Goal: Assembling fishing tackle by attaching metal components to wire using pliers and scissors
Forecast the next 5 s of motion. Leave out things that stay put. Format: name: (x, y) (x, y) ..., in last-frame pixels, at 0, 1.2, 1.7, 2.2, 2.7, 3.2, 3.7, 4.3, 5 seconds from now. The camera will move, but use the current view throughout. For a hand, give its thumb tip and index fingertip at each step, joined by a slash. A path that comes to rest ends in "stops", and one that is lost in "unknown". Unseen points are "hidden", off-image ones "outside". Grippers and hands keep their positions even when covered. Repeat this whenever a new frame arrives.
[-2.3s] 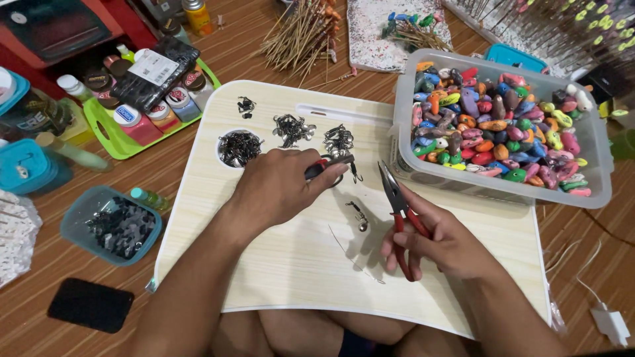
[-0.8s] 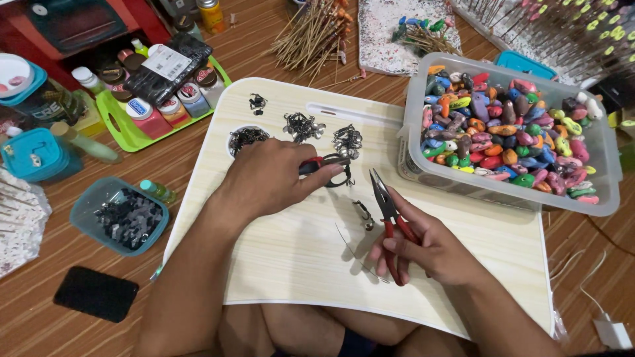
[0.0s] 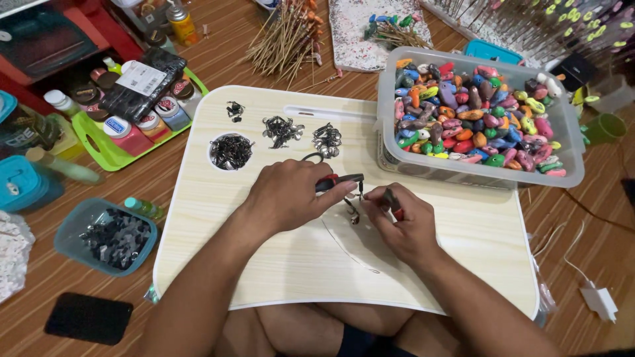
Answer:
red-handled long-nose pliers: (394, 205) (406, 180) (406, 202) (404, 205) (397, 214) (388, 207) (384, 187) (392, 180) (376, 173)
small red-and-black pliers: (330, 181) (293, 176) stops
metal hook and spinner assembly: (361, 190) (372, 200) (355, 182) (357, 188) (354, 193) (343, 186) (348, 153) hidden hidden
left hand: (347, 187)/(325, 187) (364, 206)/(362, 197) (354, 195)/(364, 175) (353, 196)/(368, 180) (350, 202)/(367, 189) (337, 194)/(356, 183) (343, 157)/(348, 148) (343, 183)/(342, 176) (358, 216)/(356, 209)
right hand: (366, 203)/(368, 196) (387, 189)/(381, 191) (408, 214)/(392, 189) (403, 214)/(385, 194) (390, 223)/(378, 203) (388, 219)/(374, 196) (387, 195)/(377, 172) (391, 197)/(382, 165) (369, 182)/(361, 151)

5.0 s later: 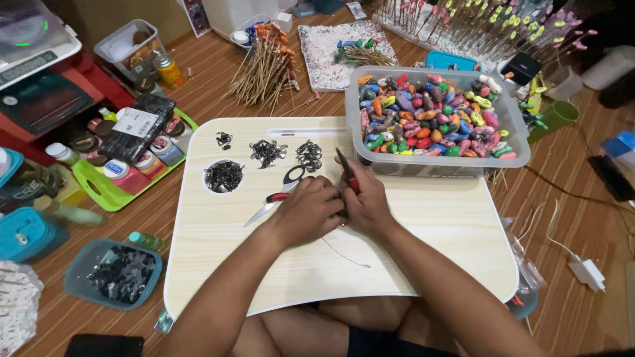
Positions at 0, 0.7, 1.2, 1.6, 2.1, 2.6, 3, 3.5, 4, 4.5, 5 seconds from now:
red-handled long-nose pliers: (350, 178) (351, 182) (349, 187) (353, 178) (354, 177) (362, 180) (361, 188) (365, 191) (363, 193) (359, 171) (344, 219)
small red-and-black pliers: (285, 196) (285, 196) (285, 196) (307, 199) (302, 198) (293, 169) (296, 172) (288, 164) (283, 168) (268, 162) (246, 159)
metal hook and spinner assembly: (342, 218) (332, 183) (330, 187) (330, 180) (331, 178) (338, 173) (333, 178) (334, 177) (331, 180) (319, 176) (307, 177)
left hand: (340, 219)/(338, 213) (328, 189)/(329, 181) (323, 184)/(321, 176) (305, 230)/(298, 194) (304, 223)/(295, 200) (295, 182)/(300, 175) (311, 188)/(314, 180) (307, 188)/(315, 185) (312, 188)/(308, 190) (302, 178)/(287, 181) (294, 176)/(275, 183)
right hand: (345, 186)/(334, 159) (334, 186)/(332, 182) (332, 190)/(335, 187) (338, 183)/(338, 183) (338, 182)/(338, 183) (346, 176)/(345, 179) (345, 181)/(346, 185) (346, 184)/(347, 188) (344, 185)/(346, 188) (347, 186)/(344, 171) (344, 232)/(336, 187)

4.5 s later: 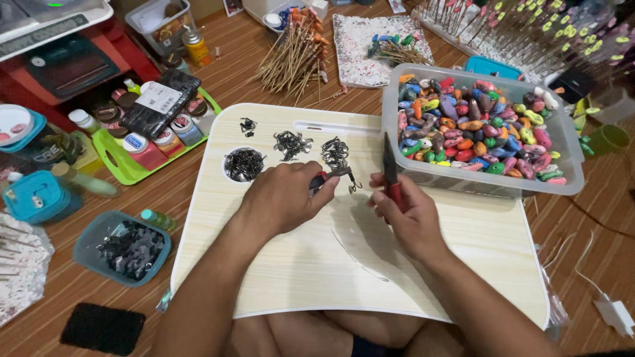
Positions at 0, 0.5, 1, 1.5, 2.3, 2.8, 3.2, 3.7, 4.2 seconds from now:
red-handled long-nose pliers: (393, 181) (370, 231) (361, 229) (365, 227) (381, 236) (374, 233) stops
small red-and-black pliers: (324, 177) (306, 173) (323, 172) (327, 170) (339, 174) (334, 174) (313, 166) (332, 165) (327, 167)
metal hook and spinner assembly: (354, 183) (343, 184) (349, 188) (353, 188) (367, 196) (361, 188) (346, 183) (350, 186) (350, 188)
left hand: (333, 183)/(314, 182) (324, 179)/(302, 183) (332, 186)/(310, 187) (339, 187)/(314, 189) (353, 193)/(332, 191) (346, 189)/(325, 186) (331, 177)/(308, 177) (337, 183)/(315, 181) (340, 182)/(314, 182)
right hand: (378, 196)/(376, 178) (370, 244)/(365, 195) (360, 241)/(357, 192) (363, 236)/(363, 190) (385, 238)/(376, 196) (365, 247)/(370, 188) (377, 237)/(367, 191) stops

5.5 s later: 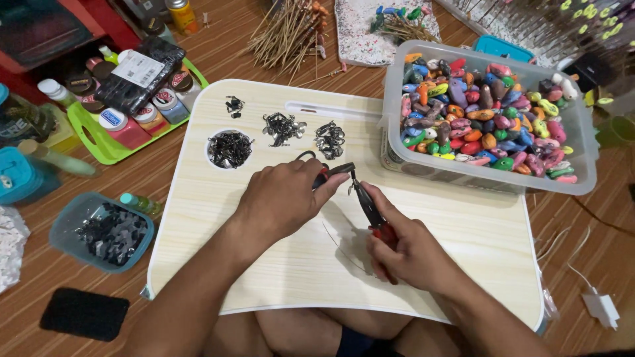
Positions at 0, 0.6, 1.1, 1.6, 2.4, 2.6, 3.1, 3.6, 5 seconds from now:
red-handled long-nose pliers: (379, 226) (434, 201) (401, 214) (398, 224) (399, 222) (403, 219) (447, 190) (462, 164) (414, 208)
small red-and-black pliers: (325, 175) (326, 171) (331, 180) (332, 182) (332, 181) (331, 181) (336, 184) (343, 215) (347, 220)
metal hook and spinner assembly: (353, 182) (361, 180) (366, 188) (363, 191) (368, 189) (367, 189) (382, 188) (394, 189) (367, 193)
left hand: (342, 178)/(313, 180) (344, 173)/(321, 178) (348, 184)/(324, 188) (349, 184)/(324, 190) (349, 185)/(325, 193) (350, 183)/(325, 193) (353, 190)/(337, 184) (349, 230)/(341, 203) (366, 202)/(379, 185)
right hand: (373, 244)/(360, 182) (416, 213)/(406, 183) (370, 197)/(371, 180) (372, 194)/(370, 182) (377, 193)/(375, 183) (377, 194)/(374, 183) (403, 183)/(394, 189) (417, 172)/(409, 179) (416, 216)/(400, 197)

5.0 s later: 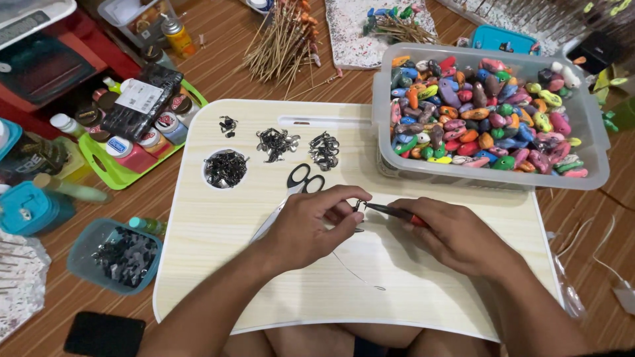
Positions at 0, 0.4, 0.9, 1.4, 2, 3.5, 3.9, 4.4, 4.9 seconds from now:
red-handled long-nose pliers: (410, 217) (409, 221) (405, 225) (401, 232) (393, 217) (374, 197) (379, 196) (385, 192) (379, 192)
metal hook and spinner assembly: (359, 206) (359, 209) (357, 212) (353, 216) (322, 186) hidden hidden hidden hidden
left hand: (356, 217)/(368, 199) (355, 218)/(370, 202) (350, 223)/(368, 206) (343, 225)/(364, 215) (318, 192)/(335, 177) (331, 256)/(336, 235) (338, 253)/(337, 237) (339, 244)/(339, 230) (330, 241)/(329, 227)
right hand: (413, 226)/(396, 206) (410, 229)/(394, 215) (404, 233)/(389, 219) (388, 241)/(382, 232) (398, 223)/(382, 201) (381, 221)/(380, 202) (382, 223)/(384, 206) (385, 230)/(390, 211) (383, 229)/(381, 208)

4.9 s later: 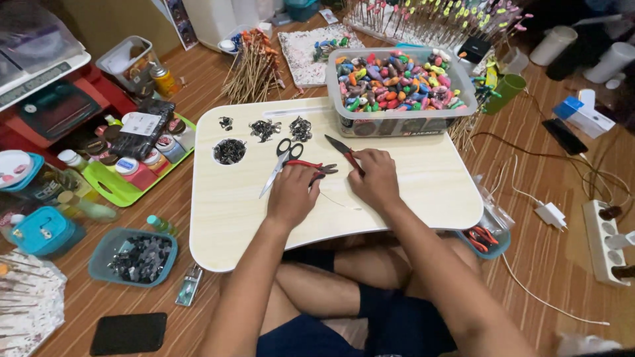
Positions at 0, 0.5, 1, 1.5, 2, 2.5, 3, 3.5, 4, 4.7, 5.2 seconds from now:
red-handled long-nose pliers: (349, 155) (349, 154) (349, 154) (349, 154) (349, 154) (349, 154) (359, 150) (374, 148) stops
small red-and-black pliers: (316, 170) (316, 170) (316, 170) (316, 170) (316, 170) (316, 160) (316, 162) (331, 147) (359, 147) (365, 143) (365, 143)
black-handled scissors: (282, 162) (282, 162) (282, 162) (282, 162) (282, 162) (282, 162) (282, 162) (282, 162) (285, 153) (325, 152) (327, 152)
thin wire with looped end: (338, 202) (341, 187) (344, 168) (350, 171) (357, 174) (360, 167) (360, 167) (360, 167) (360, 167) hidden hidden
left hand: (318, 181)/(316, 171) (321, 179)/(321, 167) (322, 174)/(322, 162) (325, 160)/(327, 151) (330, 177)/(327, 172) (318, 168)/(308, 152) (323, 177)/(314, 162) (339, 152)/(332, 137) (294, 160)/(281, 148) (319, 160)/(321, 152) (327, 174)/(326, 170)
right hand: (356, 171)/(352, 156) (335, 191)/(330, 182) (352, 174)/(343, 168) (340, 180)/(340, 184) (349, 138)/(351, 136) (341, 164)/(342, 158) (360, 158)/(352, 142) (326, 181)/(326, 132) (359, 168)/(361, 142) (334, 181)/(335, 176) (344, 176)/(341, 173)

